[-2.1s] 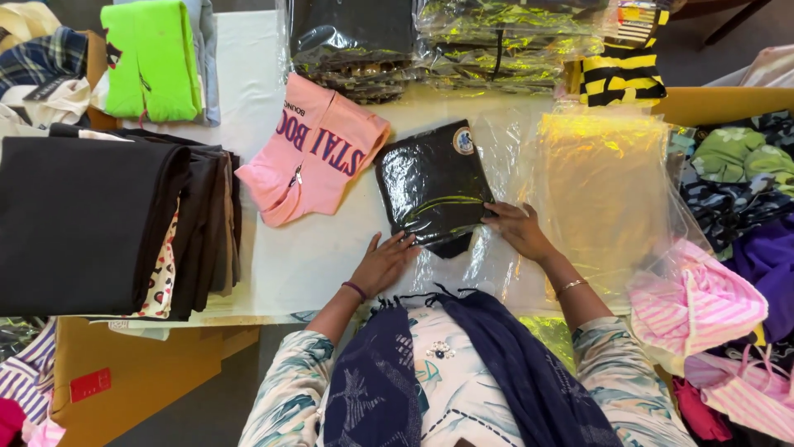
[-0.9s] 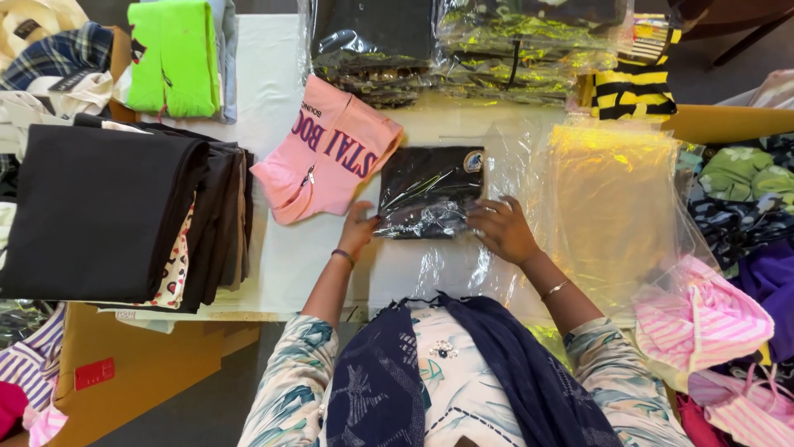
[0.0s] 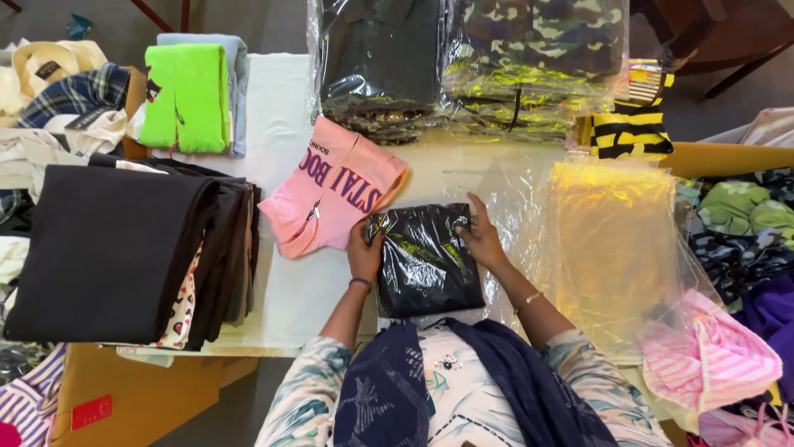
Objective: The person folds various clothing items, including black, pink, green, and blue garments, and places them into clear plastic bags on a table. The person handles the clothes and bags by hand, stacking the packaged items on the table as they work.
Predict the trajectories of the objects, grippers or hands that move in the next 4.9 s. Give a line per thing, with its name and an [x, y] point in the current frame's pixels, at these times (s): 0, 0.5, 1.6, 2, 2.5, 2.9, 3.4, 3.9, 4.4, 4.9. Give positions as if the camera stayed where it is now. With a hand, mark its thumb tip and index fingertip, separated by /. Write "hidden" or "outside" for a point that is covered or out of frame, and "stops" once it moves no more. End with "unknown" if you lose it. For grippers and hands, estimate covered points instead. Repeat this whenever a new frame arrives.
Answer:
black garment in clear bag: [426, 258] [388, 147] [381, 42] stops
pink lettered hoodie: [334, 186] [334, 186] [349, 177] [358, 183] [349, 189] [400, 242] [403, 254] [402, 252] [399, 254] [432, 259]
left hand: [380, 232]/[366, 224] [327, 151]/[326, 135] [322, 148]/[311, 132] [354, 169]/[321, 132] [363, 175]/[359, 157] [423, 288]/[428, 267] [309, 246]/[295, 253] [304, 233]/[314, 225] [307, 227]/[323, 213] [454, 278]/[456, 252]
right hand: [456, 229]/[469, 195] [441, 104]/[438, 86] [488, 259]/[485, 252] [474, 264]/[472, 252] [470, 281]/[466, 272] [494, 227]/[465, 227] [471, 235]/[500, 194] [422, 251]/[423, 230] [414, 271]/[411, 247] [496, 249]/[498, 237]

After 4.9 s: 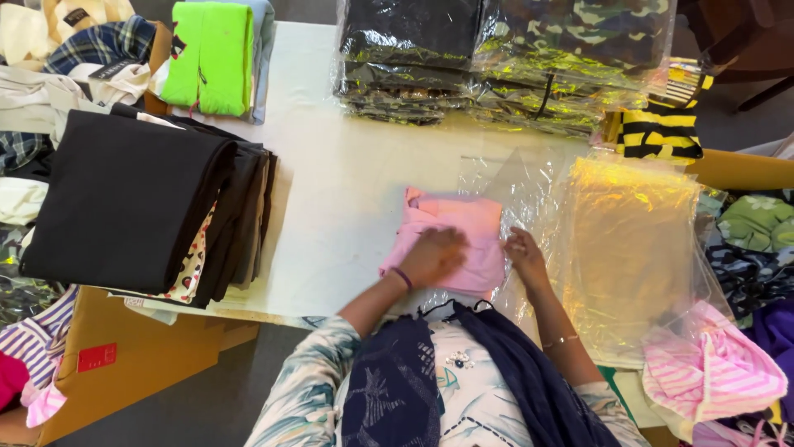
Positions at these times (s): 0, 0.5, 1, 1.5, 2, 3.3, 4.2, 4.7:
pink lettered hoodie: [447, 241] [438, 240] [436, 237] [390, 168] [438, 231] [738, 283] [731, 347] [558, 218]
clear plastic bag: [511, 214] [511, 214] [511, 214] [511, 214] hidden [504, 228] [499, 228] [395, 209]
left hand: [464, 265]/[468, 239] [410, 207]/[400, 203] [462, 299]/[465, 254] [350, 166]/[353, 151] [391, 217]/[381, 181] [500, 272]/[511, 247] [517, 205]/[536, 204] [330, 201]/[312, 181]
right hand: [509, 240]/[511, 229] [475, 267]/[478, 267] [489, 263]/[497, 248] [459, 247]/[479, 204] [458, 250]/[455, 227] [678, 291]/[674, 273] [675, 350]/[679, 323] [537, 256]/[560, 229]

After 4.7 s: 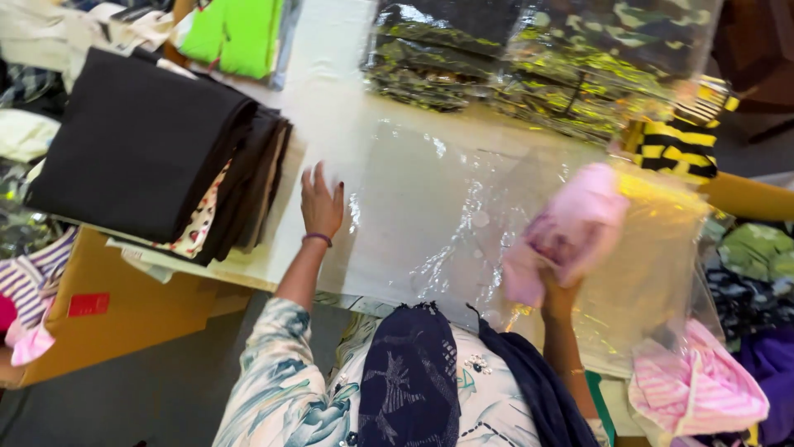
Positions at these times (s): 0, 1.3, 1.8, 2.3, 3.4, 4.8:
pink lettered hoodie: [571, 232] [487, 215] [438, 265] [444, 240] [430, 200] [435, 189]
clear plastic bag: [409, 205] [358, 193] [363, 211] [391, 224] [425, 208] [435, 194]
left hand: [345, 189]/[329, 167] [343, 235]/[346, 223] [397, 215]/[404, 209] [422, 241]/[435, 230] [431, 234]/[424, 218] [387, 235]/[381, 202]
right hand: [546, 268]/[571, 244] [484, 259]/[503, 232] [465, 310]/[460, 278] [471, 289]/[461, 254] [435, 234]/[446, 199] [503, 225]/[539, 200]

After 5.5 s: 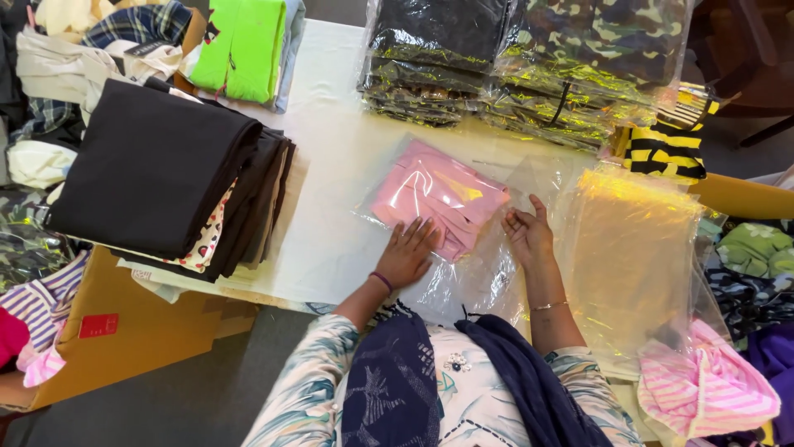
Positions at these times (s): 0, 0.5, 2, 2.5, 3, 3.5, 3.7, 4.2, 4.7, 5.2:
pink lettered hoodie: [438, 197] [444, 193] [424, 228] [412, 240] [415, 225] [410, 233] [408, 233] [411, 233] outside [444, 5]
clear plastic bag: [438, 201] [444, 197] [425, 221] [411, 231] [415, 225] [410, 233] [408, 233] [411, 233] outside [444, 5]
left hand: [430, 262]/[437, 229] [439, 275]/[438, 218] [362, 182]/[361, 201] [353, 210]/[363, 205] [379, 206]/[381, 198] [378, 196]/[340, 181] [380, 197]/[344, 179] [378, 206]/[379, 200] outside outside
right hand: [520, 211]/[531, 193] [522, 189]/[531, 170] [499, 189]/[503, 185] [468, 244]/[473, 231] [466, 182]/[469, 193] [393, 229]/[404, 188] [395, 229]/[405, 192] [422, 222]/[435, 191] [474, 225]/[484, 204] [475, 228]/[486, 209]

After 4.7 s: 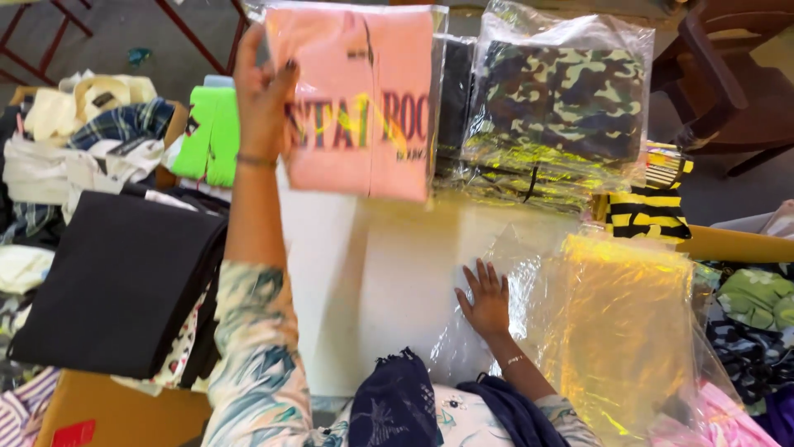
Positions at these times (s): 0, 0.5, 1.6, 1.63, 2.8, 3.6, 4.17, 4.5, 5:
pink lettered hoodie: [354, 102] [407, 84] [407, 108] stops
neon green garment: [207, 135] [207, 135] [218, 138] [219, 138] [222, 140] [349, 228] [386, 293] [437, 315] [590, 305]
clear plastic bag: [354, 102] [407, 84] [407, 108] stops
left hand: [297, 64]/[268, 22] [370, 44]/[362, 21] [243, 170]/[218, 150] [244, 169]/[219, 151] [245, 167]/[239, 172] [303, 252]/[314, 246] [385, 327]/[372, 311] [452, 388]/[450, 343] [446, 346]/[434, 319]
right hand: [458, 289]/[467, 267] [460, 294]/[469, 272] [464, 304]/[474, 281] [464, 303]/[474, 280] [464, 302]/[475, 280] [438, 288]/[443, 267] [408, 316]/[413, 292] [446, 332]/[444, 301] [568, 330]/[561, 305]

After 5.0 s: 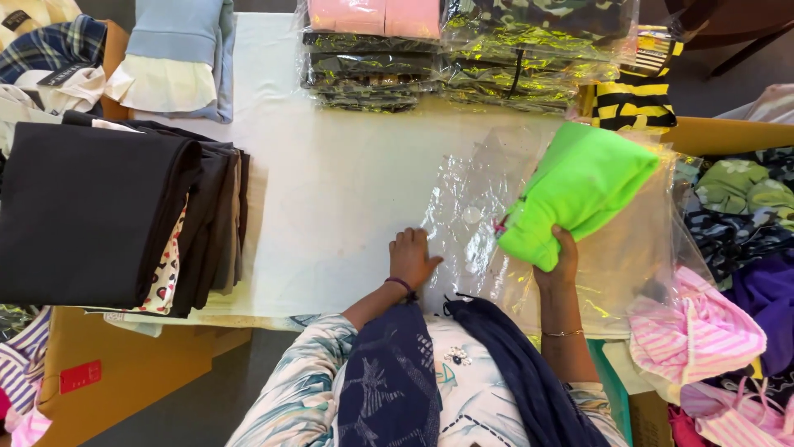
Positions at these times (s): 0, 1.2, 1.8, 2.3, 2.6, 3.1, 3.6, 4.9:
neon green garment: [577, 192] [562, 196] [519, 190] [471, 211] [443, 225] [419, 243] [416, 248] [433, 238]
clear plastic bag: [469, 230] [365, 188] [353, 176] [350, 173] [346, 173] [341, 176] [342, 173] [347, 173]
left hand: [438, 260]/[425, 235] [315, 197]/[317, 170] [358, 219]/[343, 202] [383, 216]/[369, 218] [381, 215]/[375, 208] [378, 220]/[365, 222] [374, 214]/[373, 220] [393, 223]/[380, 225]
right hand: [556, 228]/[549, 207] [548, 228]/[556, 205] [516, 230]/[519, 217] [491, 262]/[493, 236] [471, 271]/[468, 247] [455, 281]/[446, 259] [454, 283]/[444, 262] [468, 278]/[463, 256]

